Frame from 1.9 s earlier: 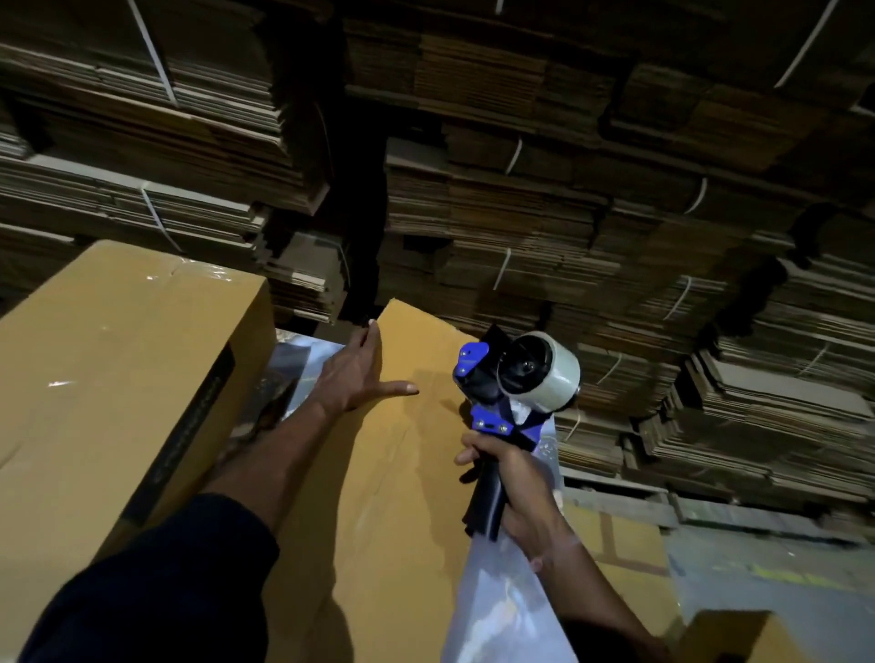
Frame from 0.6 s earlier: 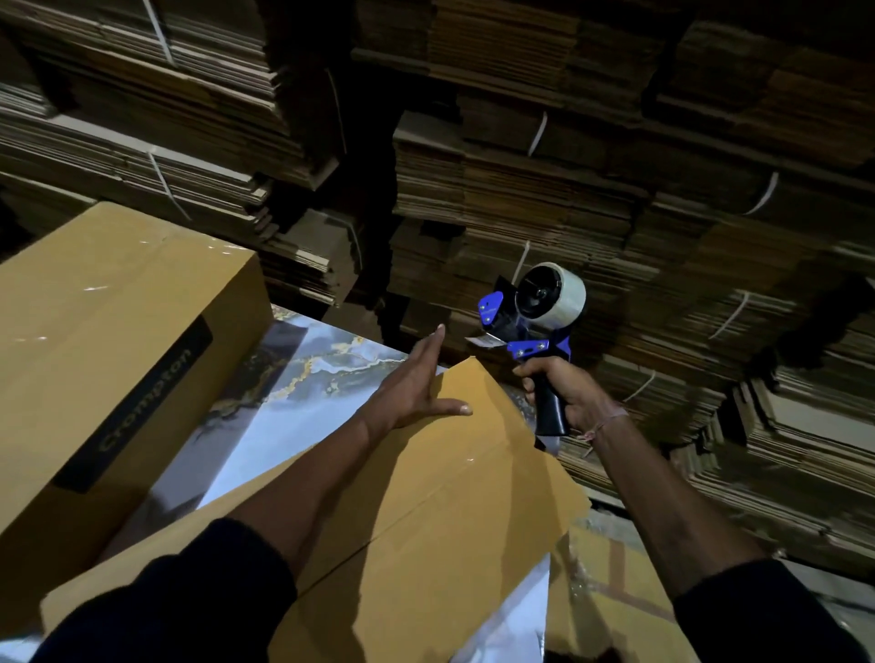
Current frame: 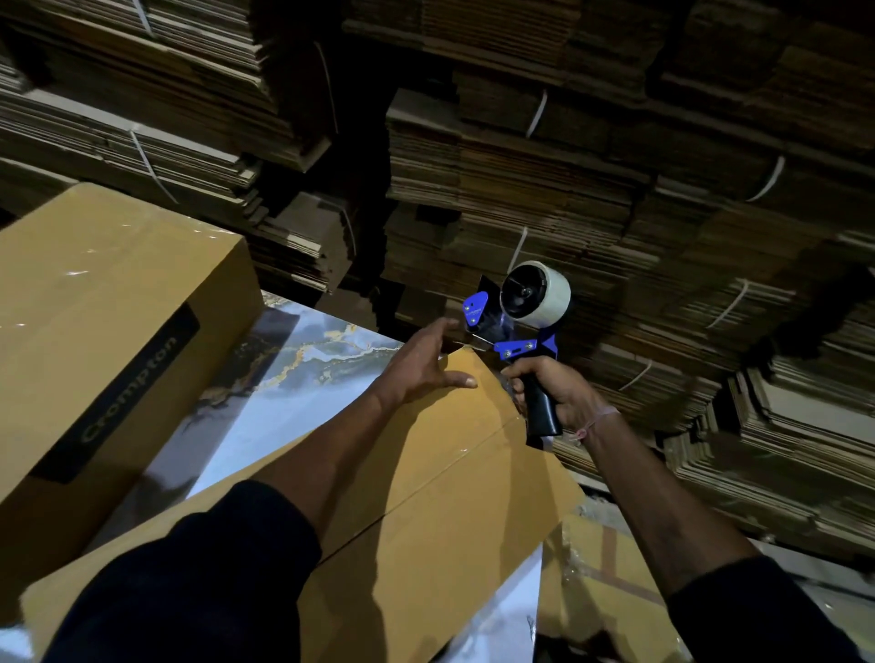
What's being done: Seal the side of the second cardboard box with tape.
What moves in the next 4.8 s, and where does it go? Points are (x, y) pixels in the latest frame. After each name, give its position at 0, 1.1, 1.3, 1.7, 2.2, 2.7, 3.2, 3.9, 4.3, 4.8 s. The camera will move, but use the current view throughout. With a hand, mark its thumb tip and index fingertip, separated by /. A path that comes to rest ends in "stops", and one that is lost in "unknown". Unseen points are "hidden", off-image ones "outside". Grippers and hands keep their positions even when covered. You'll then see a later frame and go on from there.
blue and black tape dispenser: (522, 335) (524, 340) (523, 346) (526, 349) (525, 354) (543, 377) (547, 385) (576, 419) (550, 412) (550, 415)
long narrow cardboard box: (369, 526) (369, 526) (369, 526) (369, 526) (368, 528) (374, 525) (371, 518) (368, 521) (340, 520) (337, 532)
left hand: (476, 385)/(457, 323) (444, 350)/(458, 348) (436, 355)/(459, 354) (468, 364)/(464, 334) (465, 358)/(464, 342) (472, 357)/(466, 341) (465, 357)/(475, 348) (460, 357)/(476, 342) (441, 352)/(452, 339) (454, 392)/(476, 381)
right hand: (504, 377)/(514, 381) (509, 383)/(508, 383) (509, 392)/(512, 394) (510, 395)/(512, 395) (515, 404)/(522, 405) (541, 431)/(555, 435) (547, 440)/(561, 443) (560, 465)/(581, 480) (535, 466)/(551, 477) (533, 467)/(549, 480)

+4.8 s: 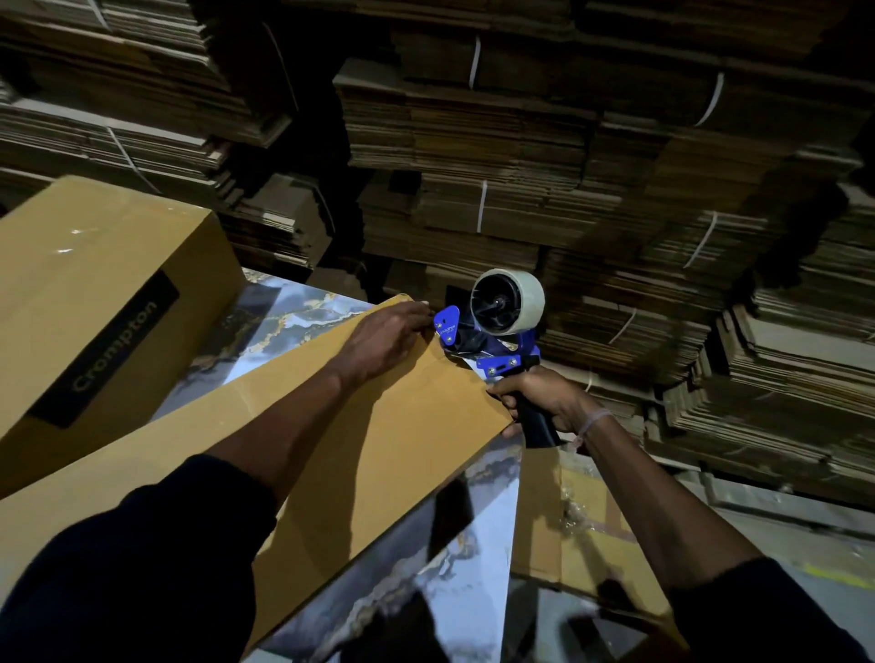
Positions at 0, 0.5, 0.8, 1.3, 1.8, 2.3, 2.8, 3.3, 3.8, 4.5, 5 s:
blue and black tape dispenser: (498, 342) (504, 351) (519, 369) (540, 393) (566, 426) (566, 433) (578, 457) (583, 479) (554, 476) (549, 455) (556, 460)
long narrow cardboard box: (304, 458) (301, 461) (302, 464) (299, 464) (300, 465) (284, 472) (286, 476) (287, 469) stops
left hand: (410, 331)/(431, 320) (404, 336)/(433, 315) (405, 338)/(433, 316) (404, 335)/(433, 315) (408, 334)/(434, 315) (470, 413)/(501, 393) (479, 414)/(499, 396) (479, 412)/(500, 396) (483, 436)/(502, 392) (476, 465)/(501, 393) (477, 465)/(502, 391)
right hand: (486, 391)/(500, 402) (504, 405)/(518, 407) (527, 426)/(540, 426) (546, 450)/(560, 451) (569, 488)/(587, 493) (564, 492)/(582, 497) (577, 517)/(590, 518) (576, 544)/(585, 547) (550, 538)/(564, 547) (558, 504)/(565, 503) (555, 496)/(557, 483)

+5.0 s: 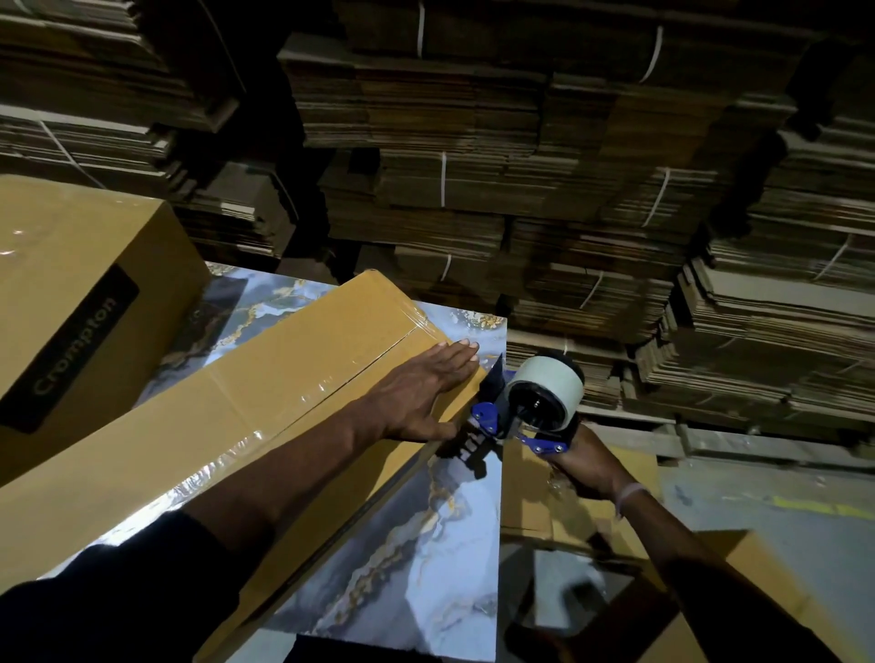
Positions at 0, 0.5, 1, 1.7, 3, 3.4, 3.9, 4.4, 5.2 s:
blue and black tape dispenser: (533, 414) (558, 412) (538, 411) (527, 399) (570, 470) (538, 449) (510, 433) (494, 422) (564, 431)
left hand: (457, 424)/(475, 352) (459, 422)/(475, 351) (459, 422)/(474, 352) (458, 423)/(474, 352) (461, 425)/(477, 352) (458, 424)/(477, 353) (455, 426)/(478, 355) (461, 424)/(481, 353) (465, 394)/(481, 346)
right hand: (535, 448)/(536, 436) (551, 461)/(564, 466) (542, 442)/(547, 434) (557, 432)/(554, 420) (567, 520)/(573, 524) (539, 483)/(545, 467) (526, 471)/(524, 449) (528, 445)/(543, 450) (550, 482)/(559, 482)

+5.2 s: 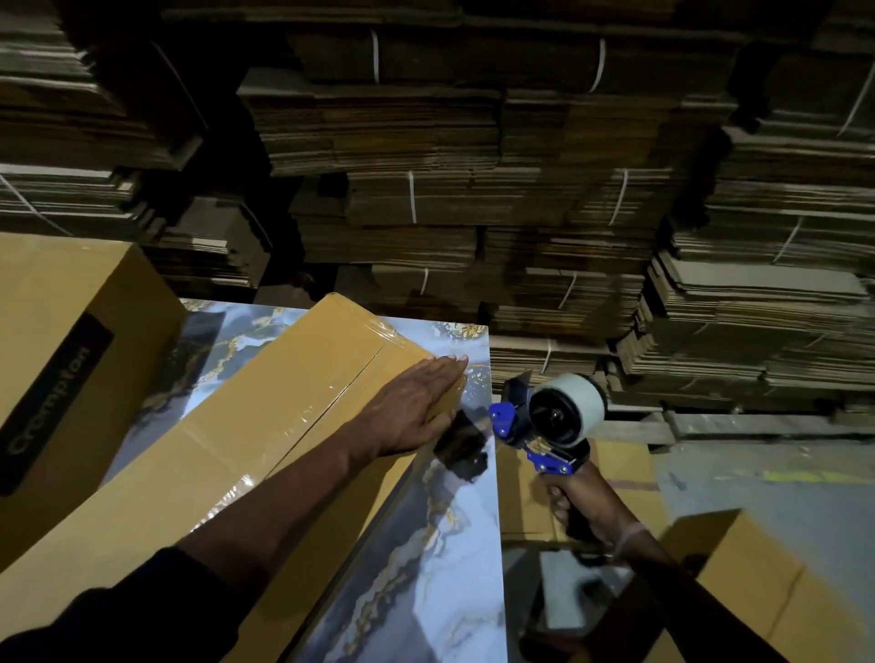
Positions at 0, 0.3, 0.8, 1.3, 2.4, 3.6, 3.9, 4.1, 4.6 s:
blue and black tape dispenser: (552, 433) (551, 403) (506, 326) (456, 304) (446, 299) (210, 411) (171, 426) (177, 414) (126, 385)
long narrow cardboard box: (271, 476) (278, 457) (287, 447) (269, 443) (242, 485) (175, 572) (122, 608) (146, 585) (216, 472)
left hand: (452, 408)/(463, 359) (454, 374)/(463, 371) (421, 346)/(419, 353) (389, 328)/(387, 338) (288, 321)/(276, 334) (67, 593)/(78, 503) outside/(36, 593) outside/(63, 569) (140, 576)/(50, 462)
right hand: (544, 485)/(553, 484) (524, 453)/(540, 461) (460, 368)/(476, 385) (411, 338)/(417, 358) (407, 339)/(413, 355) (185, 465)/(186, 489) (153, 485)/(155, 507) (164, 471)/(167, 489) (138, 453)/(136, 468)

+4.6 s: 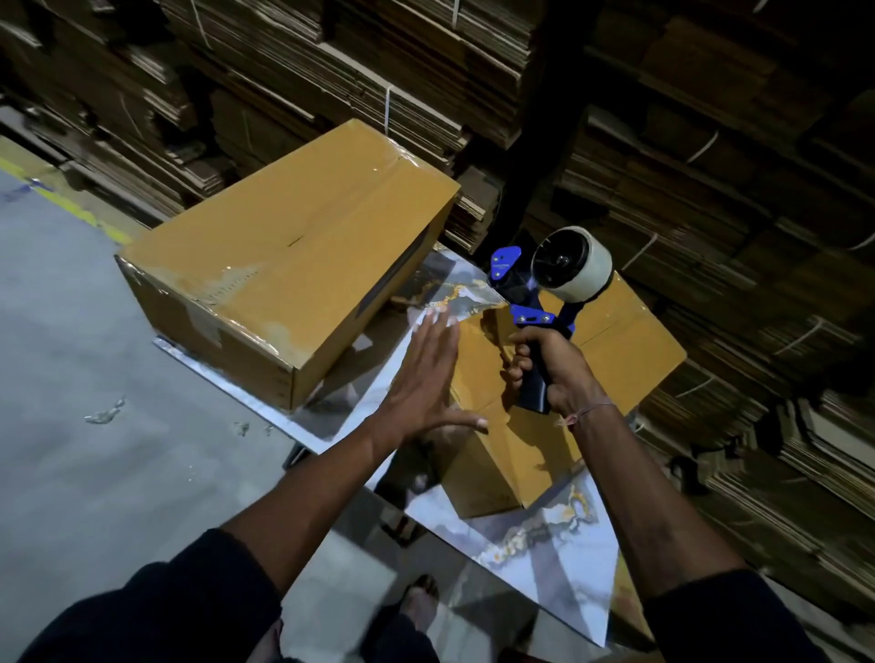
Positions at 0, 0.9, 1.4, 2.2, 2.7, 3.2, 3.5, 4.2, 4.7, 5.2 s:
blue and black tape dispenser: (550, 298) (455, 309) (453, 328) (460, 336) (455, 340) (451, 355) (485, 394) (492, 405) (492, 409) (527, 463)
left hand: (492, 422)/(453, 318) (413, 351)/(405, 330) (404, 362)/(411, 344) (415, 353)/(420, 335) (412, 355)/(417, 328) (412, 363)/(419, 334) (418, 346)/(432, 344) (426, 352)/(437, 350) (429, 364)/(438, 361) (431, 363)/(442, 363)
right hand: (510, 342)/(530, 353) (455, 371)/(460, 379) (465, 395)/(471, 417) (459, 402)/(471, 430) (462, 408)/(476, 432) (471, 421)/(484, 434) (507, 468)/(533, 472) (516, 483)/(540, 483) (518, 485)/(540, 486) (540, 531)/(559, 531)

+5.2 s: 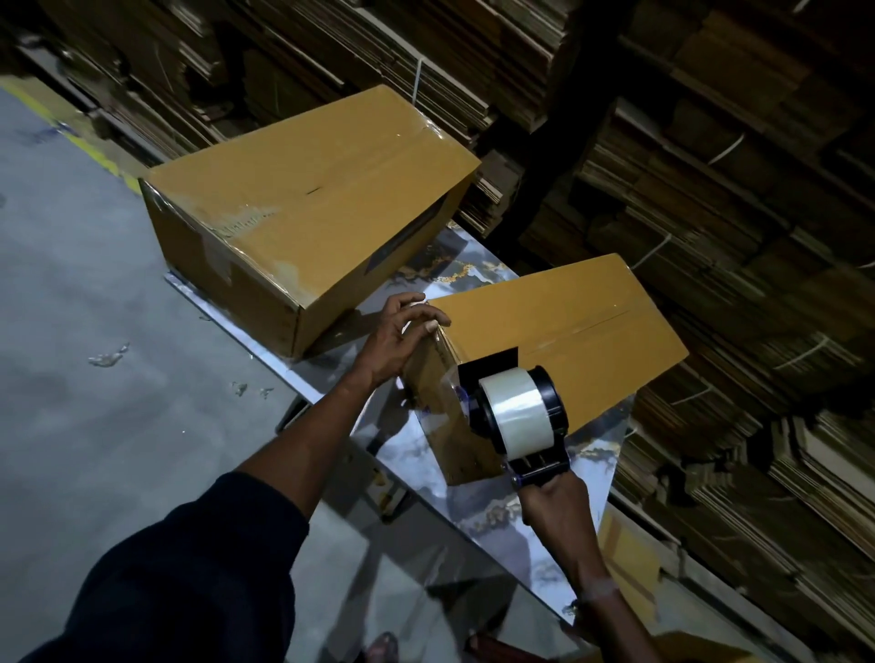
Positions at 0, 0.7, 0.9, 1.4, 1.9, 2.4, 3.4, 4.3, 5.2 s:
blue and black tape dispenser: (517, 421) (516, 422) (520, 439) (544, 497) (551, 512) (561, 545) (518, 508) (583, 520) (590, 352)
long narrow cardboard box: (550, 349) (562, 359) (562, 359) (561, 365) (567, 370) (581, 384) (584, 375) (577, 369) (571, 361)
left hand: (433, 322)/(444, 323) (457, 361)/(469, 352) (462, 363)/(470, 355) (461, 366)/(470, 358) (499, 408)/(501, 390) (502, 416)/(511, 393) (499, 415)/(511, 396) (502, 419)/(510, 391) (517, 459)/(513, 393)
right hand: (522, 487)/(541, 485) (523, 489)/(551, 506) (538, 509)/(566, 526) (557, 563)/(563, 571) (554, 579)/(565, 581) (574, 618)/(595, 637) (528, 566)/(530, 551) (559, 577)/(598, 592) (539, 396)/(562, 417)

